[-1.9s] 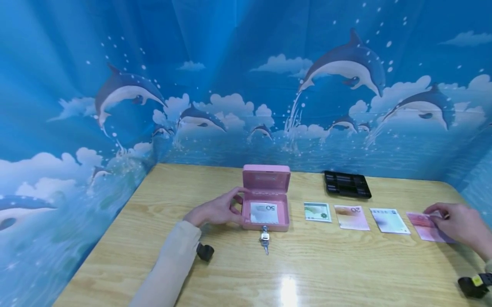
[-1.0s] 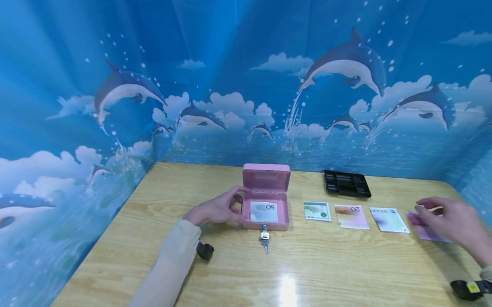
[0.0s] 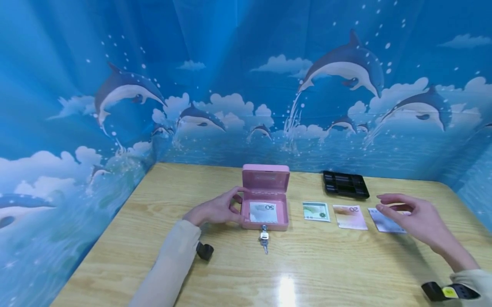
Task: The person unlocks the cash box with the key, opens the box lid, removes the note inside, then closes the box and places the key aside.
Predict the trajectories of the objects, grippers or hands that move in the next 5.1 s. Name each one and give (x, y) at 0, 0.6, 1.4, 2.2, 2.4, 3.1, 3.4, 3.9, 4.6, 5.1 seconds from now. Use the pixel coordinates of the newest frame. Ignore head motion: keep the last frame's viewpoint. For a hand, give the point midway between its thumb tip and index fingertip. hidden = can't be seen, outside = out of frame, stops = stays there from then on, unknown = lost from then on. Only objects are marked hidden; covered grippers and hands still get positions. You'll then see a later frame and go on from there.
right hand: (377, 201) (362, 201) (335, 199) (301, 201) (296, 202) (276, 206) (271, 209) stops

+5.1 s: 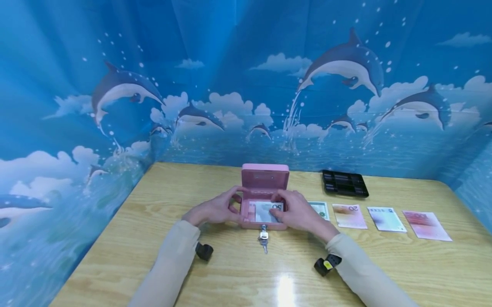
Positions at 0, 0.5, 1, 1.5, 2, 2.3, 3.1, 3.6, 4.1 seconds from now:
green 50 banknote: (268, 212) (272, 211) (276, 205) (289, 210) (301, 216) (309, 223) (320, 236) stops
right hand: (268, 208) (276, 206) (282, 196) (294, 200) (306, 205) (314, 213) (321, 228) (322, 227) (307, 216)

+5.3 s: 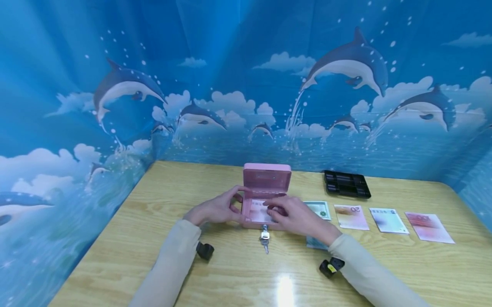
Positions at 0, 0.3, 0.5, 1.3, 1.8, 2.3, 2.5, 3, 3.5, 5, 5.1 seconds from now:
pale pink-brown banknote: (263, 211) (263, 211) (263, 210) (269, 211) (272, 209) (274, 206) (276, 206) (279, 206) (288, 210) (334, 223) (338, 225)
right hand: (264, 210) (263, 208) (261, 208) (268, 205) (274, 204) (277, 197) (278, 196) (284, 196) (293, 198) (338, 208) (341, 210)

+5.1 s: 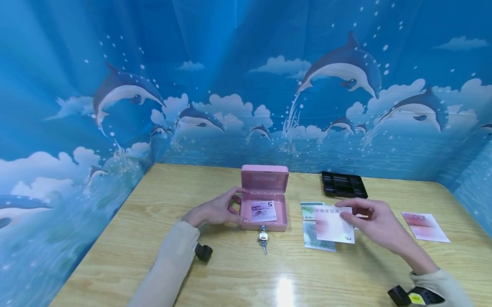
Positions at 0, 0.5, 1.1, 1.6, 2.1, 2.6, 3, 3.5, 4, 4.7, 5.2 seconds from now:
pale pink-brown banknote: (334, 224) (353, 236) (361, 246) stops
right hand: (337, 210) (353, 223) (361, 235) (358, 240) (359, 235) (341, 218) (327, 211) (306, 211) (285, 208) (266, 210) (265, 210)

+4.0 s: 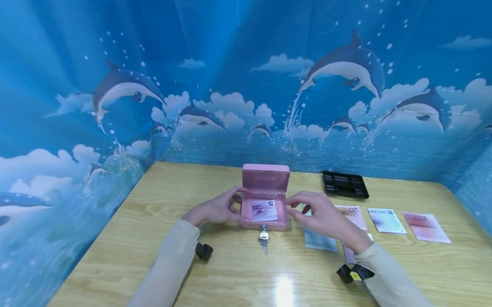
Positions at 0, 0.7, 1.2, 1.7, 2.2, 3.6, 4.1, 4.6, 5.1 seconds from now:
purple 5 banknote: (264, 211) (264, 211) (265, 211) (265, 212) (269, 212) (276, 209) (288, 212) (304, 215) (320, 218)
right hand: (286, 208) (267, 210) (266, 209) (264, 207) (267, 209) (278, 200) (290, 202) (307, 206) (323, 209)

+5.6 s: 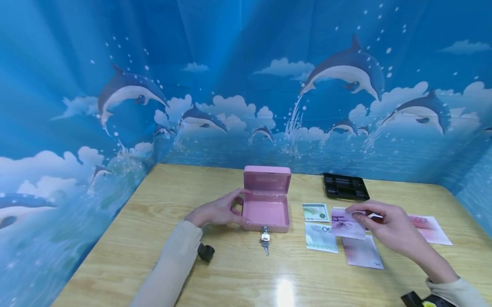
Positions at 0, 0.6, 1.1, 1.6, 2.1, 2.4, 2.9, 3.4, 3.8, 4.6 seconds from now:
purple 5 banknote: (348, 223) (394, 243) (403, 251) (404, 257) stops
right hand: (351, 215) (394, 232) (403, 239) (401, 244) (401, 245) (401, 246) (396, 233) (373, 202) (360, 191) (345, 189)

